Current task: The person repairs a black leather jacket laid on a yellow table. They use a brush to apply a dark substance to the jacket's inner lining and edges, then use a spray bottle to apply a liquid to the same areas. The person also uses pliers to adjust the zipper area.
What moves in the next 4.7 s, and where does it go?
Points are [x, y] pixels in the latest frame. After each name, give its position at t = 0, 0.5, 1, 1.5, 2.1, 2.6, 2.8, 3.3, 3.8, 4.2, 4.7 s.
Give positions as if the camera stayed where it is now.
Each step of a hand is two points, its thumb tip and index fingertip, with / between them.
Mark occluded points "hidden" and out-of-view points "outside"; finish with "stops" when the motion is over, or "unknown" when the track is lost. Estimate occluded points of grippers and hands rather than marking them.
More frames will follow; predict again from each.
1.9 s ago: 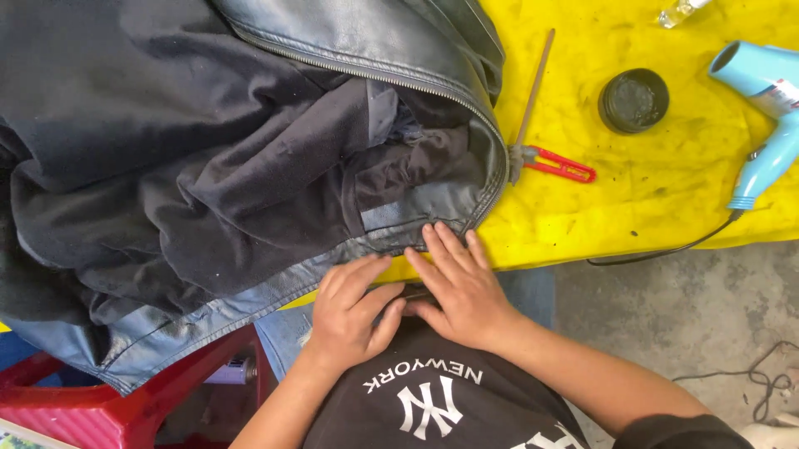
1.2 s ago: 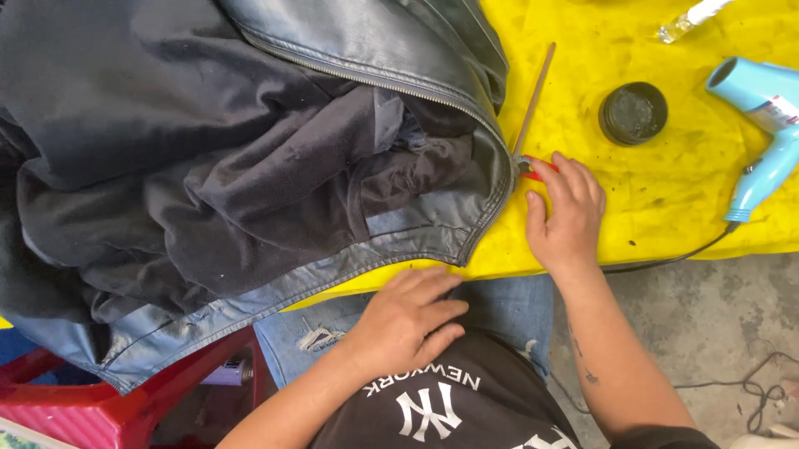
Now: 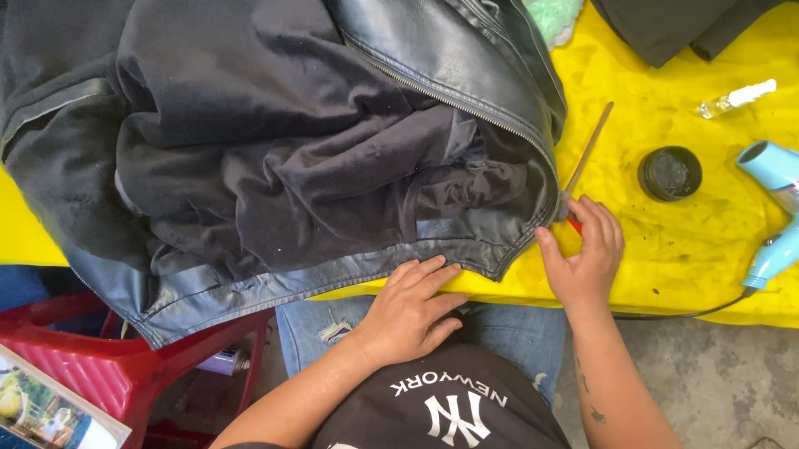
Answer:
black leather jacket: [281, 143] [281, 143] [286, 159] [303, 167] [298, 167] [292, 167] [296, 168] [326, 166] [319, 153] [290, 133] [290, 133]
long-handled brush with gray tip: [586, 160] [584, 151] [651, 168] [554, 257] [550, 260] [519, 250] [573, 270] [547, 248] [555, 254] [492, 241] [553, 262]
red thread snips: [574, 223] [593, 238] stops
left hand: [457, 324]/[463, 298] [451, 341]/[458, 315] [472, 268]/[481, 256] [472, 264]/[480, 235] [467, 270]/[476, 232] [454, 273]/[467, 225] [457, 273]/[468, 225] [444, 251]/[471, 222] [436, 244]/[468, 218] [442, 239]/[465, 219] [452, 243]/[467, 221]
right hand: [542, 229]/[569, 205] [566, 190]/[573, 161] [611, 195]/[620, 176] [487, 259]/[495, 247] [492, 257]/[491, 246] [461, 253]/[467, 242] [495, 256]/[497, 248] [496, 251]/[499, 244] [494, 251]/[495, 245] [475, 246]/[476, 234] [491, 256]/[492, 249]

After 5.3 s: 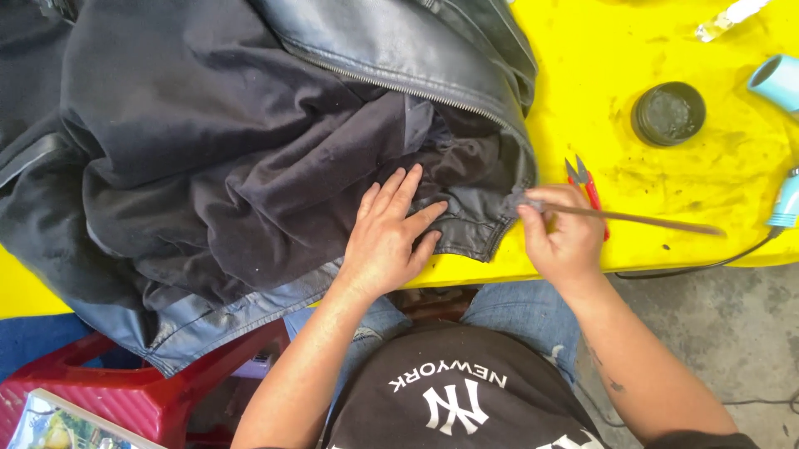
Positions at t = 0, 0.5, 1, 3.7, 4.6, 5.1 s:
black leather jacket: [256, 150] [254, 149] [231, 139] [286, 60] [139, 155] [138, 154]
long-handled brush with gray tip: [612, 216] [574, 234] [634, 226] hidden [500, 137] [500, 137]
left hand: [433, 235]/[442, 208] [436, 235]/[442, 209] [402, 141]/[353, 94] outside [109, 165]/[109, 133] [26, 199]/[36, 204]
right hand: [523, 206]/[527, 196] [508, 215]/[513, 208] [536, 223]/[534, 213] outside [425, 153]/[440, 183] [583, 4]/[574, 48]

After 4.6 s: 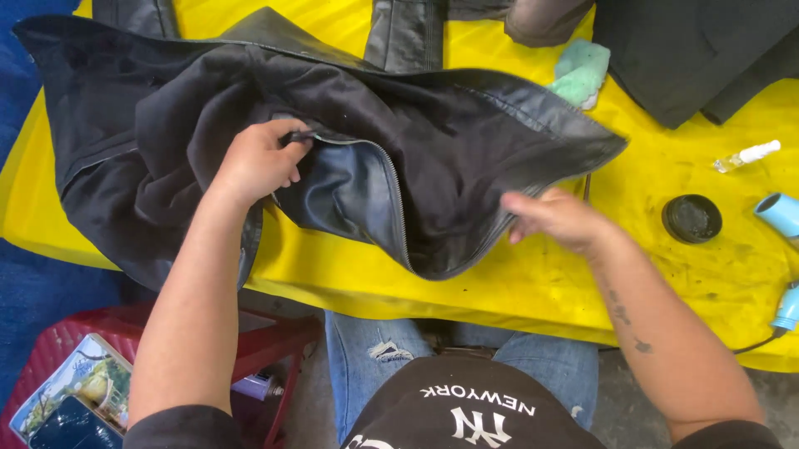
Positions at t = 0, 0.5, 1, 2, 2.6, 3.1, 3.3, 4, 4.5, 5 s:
black leather jacket: [312, 143] [316, 142] [248, 73] [331, 188] [337, 187] [344, 181] [349, 171] [350, 158] stops
long-handled brush with gray tip: [587, 190] [587, 190] [587, 190] [587, 190] [587, 190] [587, 190] [587, 190] [587, 190] [587, 190] [596, 173]
left hand: [301, 143]/[301, 123] [223, 154]/[223, 159] unknown
right hand: [512, 193]/[517, 220] [652, 115]/[640, 143] [690, 30]/[677, 54] [557, 268]/[556, 259] [556, 274]/[573, 245] [453, 267]/[473, 214] [459, 245]/[481, 191] [530, 236]/[559, 200] [626, 230]/[638, 225] [604, 214]/[610, 200]

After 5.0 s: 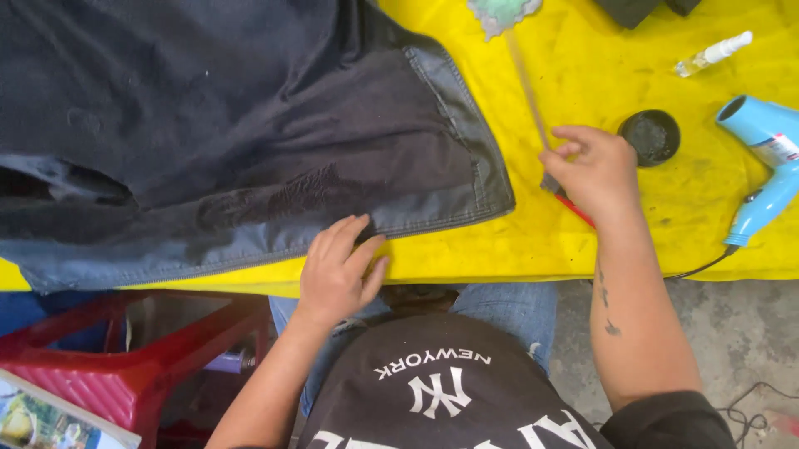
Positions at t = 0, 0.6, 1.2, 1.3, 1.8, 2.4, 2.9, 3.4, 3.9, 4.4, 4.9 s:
long-handled brush with gray tip: [534, 115] [759, 102] [718, 105] [738, 120] [474, 190] [502, 214] [501, 193] [483, 182] [524, 138] [541, 157] [550, 178]
left hand: [386, 258]/[383, 246] [387, 252]/[382, 246] [387, 253]/[382, 246] [386, 251]/[382, 246] [445, 210]/[444, 187] [430, 204]/[442, 185] [426, 200]/[435, 183] [417, 201]/[429, 187] stops
right hand: [554, 152]/[561, 132] [685, 122]/[691, 118] [670, 132]/[675, 130] [680, 131]/[683, 130] [455, 195]/[475, 200] [463, 200]/[465, 194] [458, 203]/[461, 197] [450, 206]/[448, 200] [458, 201]/[458, 189] [482, 182]/[482, 175] [489, 193]/[489, 190]

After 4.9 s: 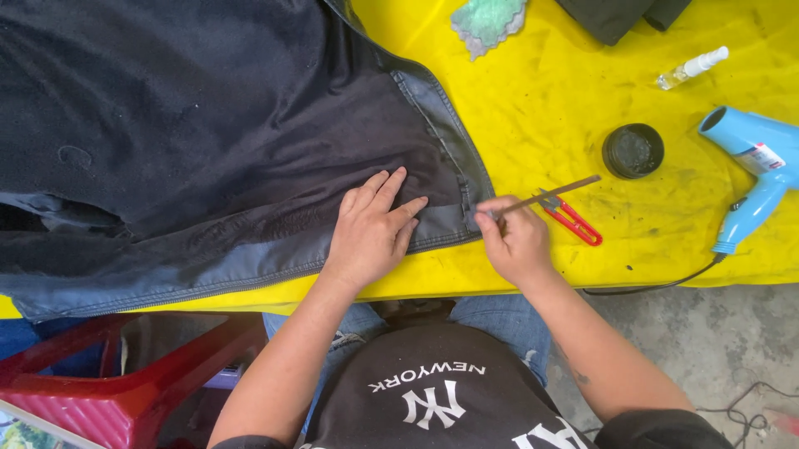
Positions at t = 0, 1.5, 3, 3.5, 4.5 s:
long-handled brush with gray tip: [537, 198] [522, 169] [722, 191] [710, 146] [509, 119]
right hand: [480, 211]/[480, 207] [487, 204]/[476, 213] [654, 162]/[640, 152] [649, 147]/[647, 141] [694, 63]/[712, 59]

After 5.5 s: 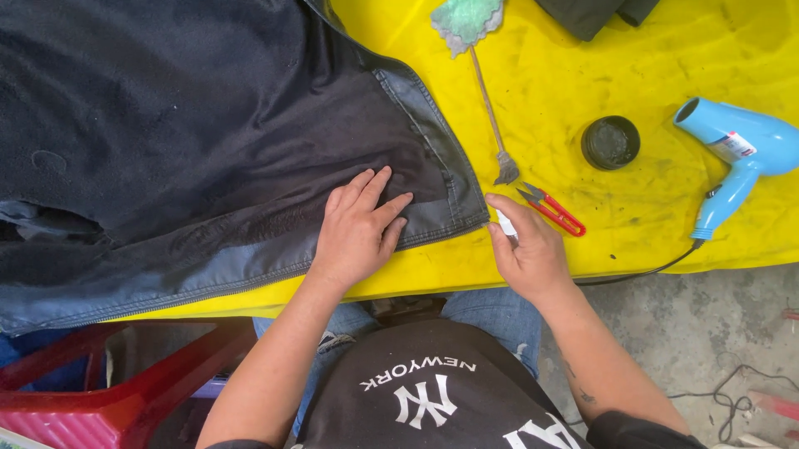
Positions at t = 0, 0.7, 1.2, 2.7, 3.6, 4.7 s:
small clear spray bottle: [507, 224] [506, 218] [444, 224] [492, 210] [588, 87] [589, 91]
left hand: [399, 221]/[408, 201] [361, 211]/[373, 201] [254, 262]/[256, 252] [211, 256]/[219, 242] [217, 258]/[221, 245] [286, 256]/[291, 254]
right hand: [495, 227]/[488, 198] [495, 219]/[495, 197] [436, 221]/[427, 201] [482, 210]/[483, 187] [570, 93]/[590, 84] [502, 180]/[515, 158]

